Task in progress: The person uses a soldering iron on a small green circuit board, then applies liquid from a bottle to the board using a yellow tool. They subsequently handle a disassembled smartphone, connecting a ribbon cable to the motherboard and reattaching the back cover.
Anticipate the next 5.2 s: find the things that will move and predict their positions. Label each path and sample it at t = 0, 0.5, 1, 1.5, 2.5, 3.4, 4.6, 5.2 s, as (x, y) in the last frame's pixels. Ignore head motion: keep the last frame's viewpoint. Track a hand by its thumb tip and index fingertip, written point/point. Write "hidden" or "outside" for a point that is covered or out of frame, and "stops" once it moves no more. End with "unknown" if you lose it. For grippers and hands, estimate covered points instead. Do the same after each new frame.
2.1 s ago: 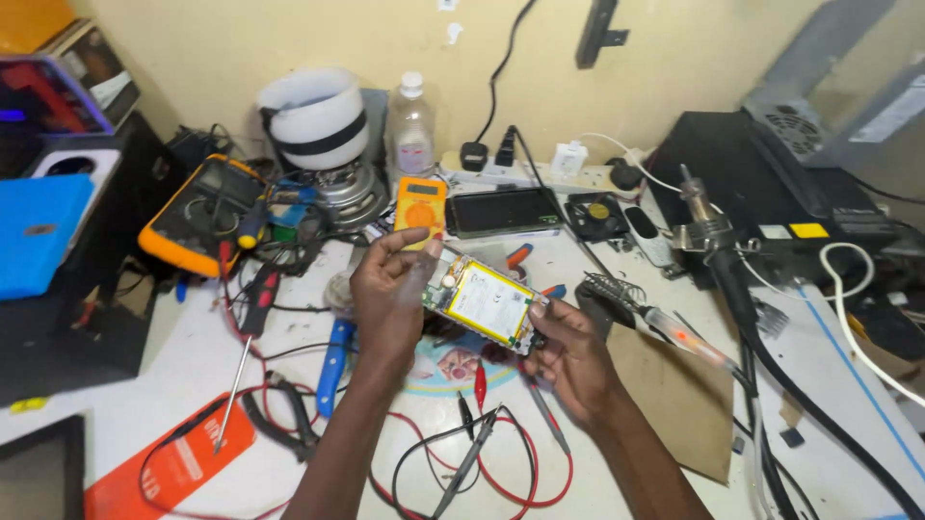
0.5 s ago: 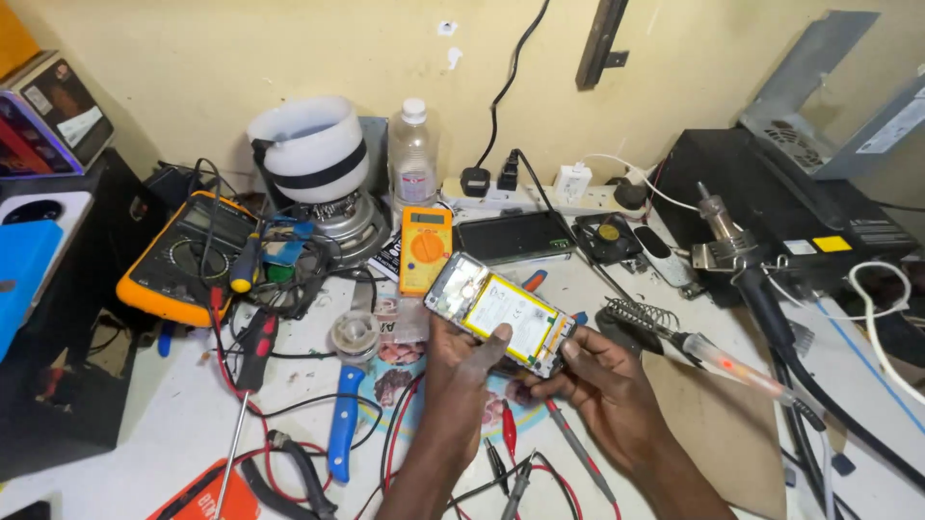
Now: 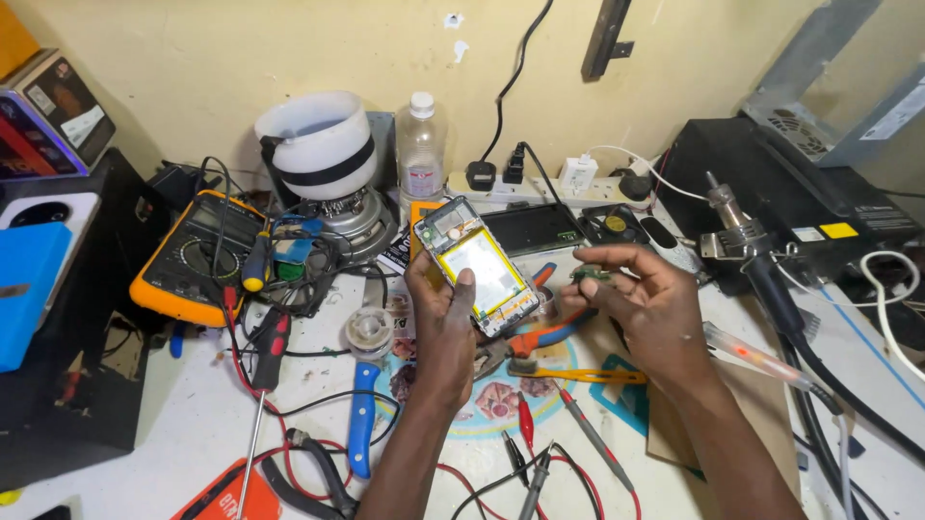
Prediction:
opened smartphone with yellow-edged battery: (477, 266) (475, 255) (478, 253) (475, 259) (356, 241) (489, 308) (505, 314) (502, 338)
small green circuit board: (590, 274) (532, 297) (517, 306) (515, 308) (551, 280) (524, 301) (517, 297) (507, 302)
left hand: (469, 270)/(437, 246) (471, 274)/(433, 228) (473, 277)/(450, 247) (464, 279)/(444, 246) (358, 262)/(328, 237) (498, 298)/(505, 310) (494, 313)/(477, 271) (489, 329)/(477, 327)
right hand: (582, 287)/(583, 256) (536, 309)/(537, 284) (527, 317)/(530, 295) (530, 317)/(530, 299) (570, 288)/(571, 275) (543, 316)/(545, 299) (532, 306)/(542, 290) (512, 338)/(518, 305)

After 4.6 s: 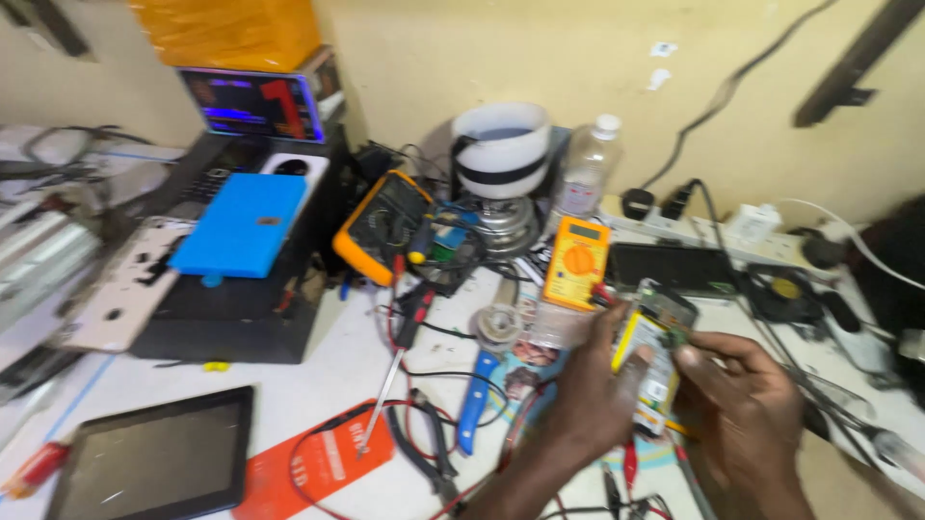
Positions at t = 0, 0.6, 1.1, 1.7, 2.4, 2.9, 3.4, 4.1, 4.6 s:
opened smartphone with yellow-edged battery: (652, 355) (639, 378) (643, 392) stops
small green circuit board: (671, 342) (658, 344) (643, 355) (634, 357) (697, 352) (696, 353) (686, 359) stops
pale phone back cover: (127, 283) (127, 283) (127, 283) (127, 283) (127, 283) (349, 334) (543, 373) stops
left hand: (647, 352)/(635, 305) (633, 366)/(618, 359) (617, 376)/(613, 378) (377, 343)/(380, 327) unknown
right hand: (687, 357)/(702, 344) (655, 382)/(669, 351) (648, 383)/(653, 356) (650, 380)/(654, 358) (701, 372)/(712, 357) (700, 372)/(714, 357) (695, 375)/(703, 360) (690, 378)/(695, 366) (690, 380)/(696, 367)

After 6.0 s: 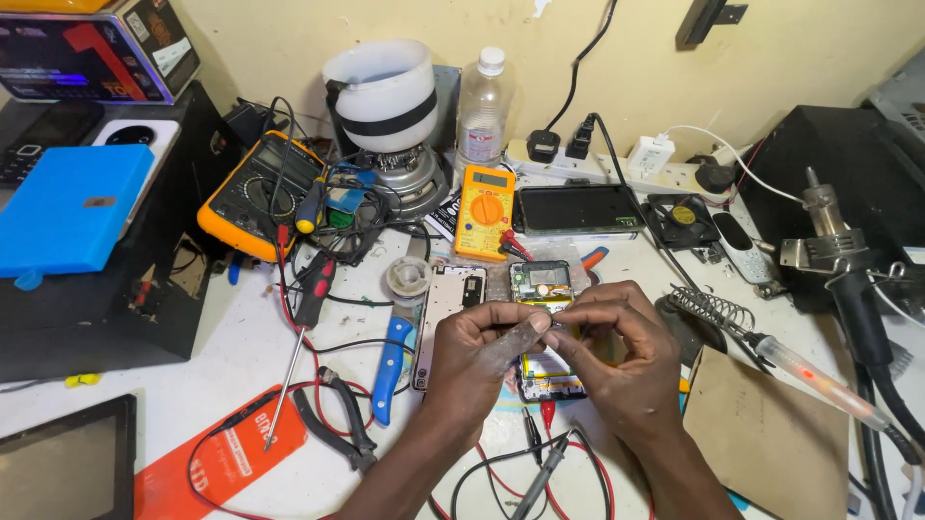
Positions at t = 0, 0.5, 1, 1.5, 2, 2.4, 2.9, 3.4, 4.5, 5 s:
small green circuit board: (551, 318) (549, 318) (577, 304) (552, 310) (552, 313) (554, 314) (547, 317) (547, 311) (555, 316) (555, 314)
left hand: (547, 319)/(547, 319) (542, 323)/(547, 308) (527, 318)/(530, 293) (541, 320)/(524, 307) (549, 325)/(544, 304) (553, 327)/(554, 306) (544, 323)/(541, 309) (546, 324)/(543, 306) (546, 330)/(546, 314) (550, 331)/(548, 315)
right hand: (550, 333)/(561, 319) (553, 325)/(561, 313) (594, 307)/(590, 303) (584, 314)/(577, 307) (572, 316)/(568, 316) (571, 314)/(569, 317) (569, 320)/(560, 316) (561, 325)/(561, 315) (563, 332)/(567, 317) (572, 320)/(572, 316)

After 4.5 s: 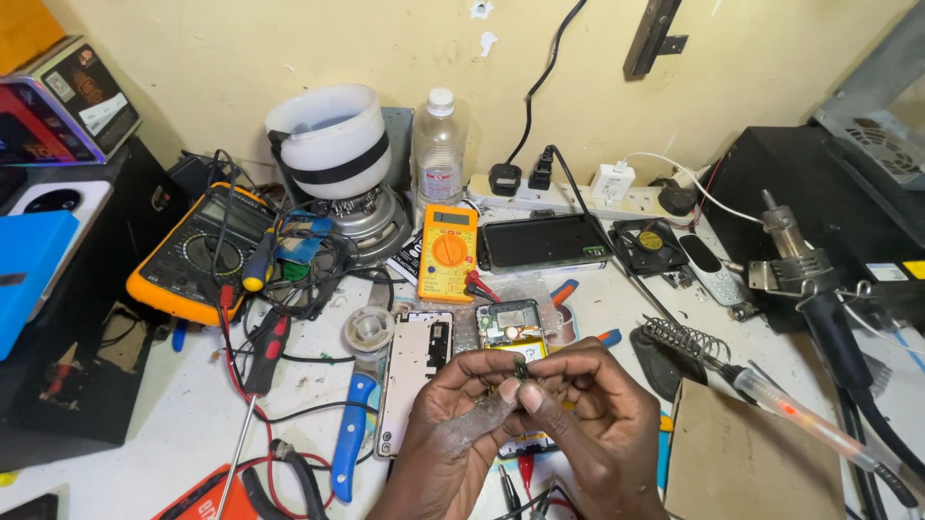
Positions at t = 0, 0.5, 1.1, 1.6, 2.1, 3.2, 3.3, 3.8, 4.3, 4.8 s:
small green circuit board: (520, 371) (522, 367) (546, 357) (517, 363) (513, 370) stops
left hand: (513, 387)/(513, 367) (518, 385)/(517, 365) (505, 371)/(497, 357) (504, 373)/(499, 355) (499, 373)/(498, 359) (504, 377)/(500, 362) (500, 375)/(500, 361) (500, 378)/(503, 363) (505, 383)/(501, 349) (505, 384)/(501, 343)
right hand: (529, 391)/(533, 373) (538, 376)/(539, 370) (558, 367)/(554, 361) (539, 368)/(537, 377) (536, 374)/(531, 382) (537, 382)/(532, 387) stops

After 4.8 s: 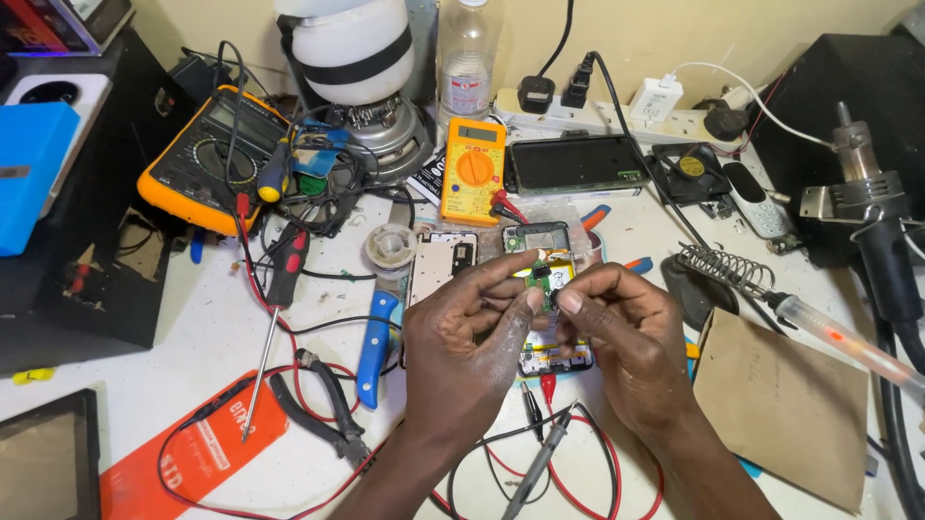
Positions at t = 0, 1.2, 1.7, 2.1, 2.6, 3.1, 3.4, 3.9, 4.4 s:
small green circuit board: (541, 285) (540, 288) (534, 284) (532, 285) (531, 287) (532, 284) (537, 280) (540, 293) (561, 314)
left hand: (539, 296)/(536, 254) (538, 297)/(535, 253) (533, 292)/(529, 252) (530, 293)/(529, 254) (530, 293)/(529, 254) (522, 286)/(514, 266) (529, 288)/(517, 270) (526, 299)/(521, 279) (549, 323)/(535, 281)
right hand: (569, 299)/(567, 306) (563, 297)/(558, 309) (556, 294)/(560, 312) (555, 295)/(556, 311) (551, 299)/(556, 311) (539, 313)/(550, 291) (555, 302)/(565, 285) (542, 324)/(555, 300) (578, 338)/(569, 312)

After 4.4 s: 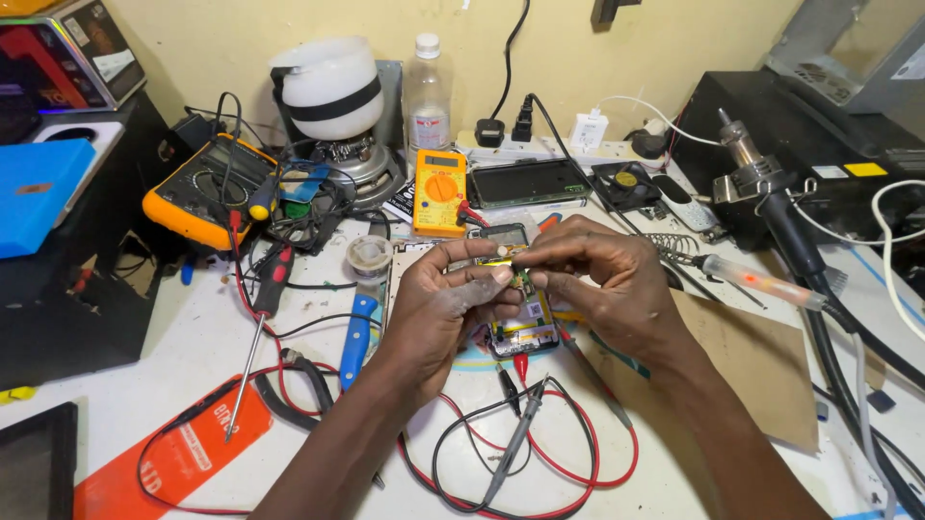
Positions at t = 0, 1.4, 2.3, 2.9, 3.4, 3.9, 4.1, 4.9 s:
opened smartphone with yellow-edged battery: (513, 292) (504, 310) (495, 321) (497, 320) (500, 319) (499, 323) (501, 324) (508, 327)
small green circuit board: (517, 266) (522, 258) (548, 235) (539, 234) (535, 236) (530, 246) (532, 248) (536, 253)
left hand: (509, 275)/(495, 249) (466, 271)/(477, 268) (488, 310)/(484, 275) (493, 314)/(490, 281) (495, 315)/(493, 276) (495, 317)/(494, 278) (496, 318)/(494, 280) (502, 323)/(501, 287)
right hand: (532, 279)/(522, 258) (534, 273)/(536, 259) (563, 240)/(563, 225) (556, 239)/(552, 232) (555, 241)/(548, 235) (549, 248)/(545, 241) (552, 248)/(547, 244) (552, 257)/(553, 242)

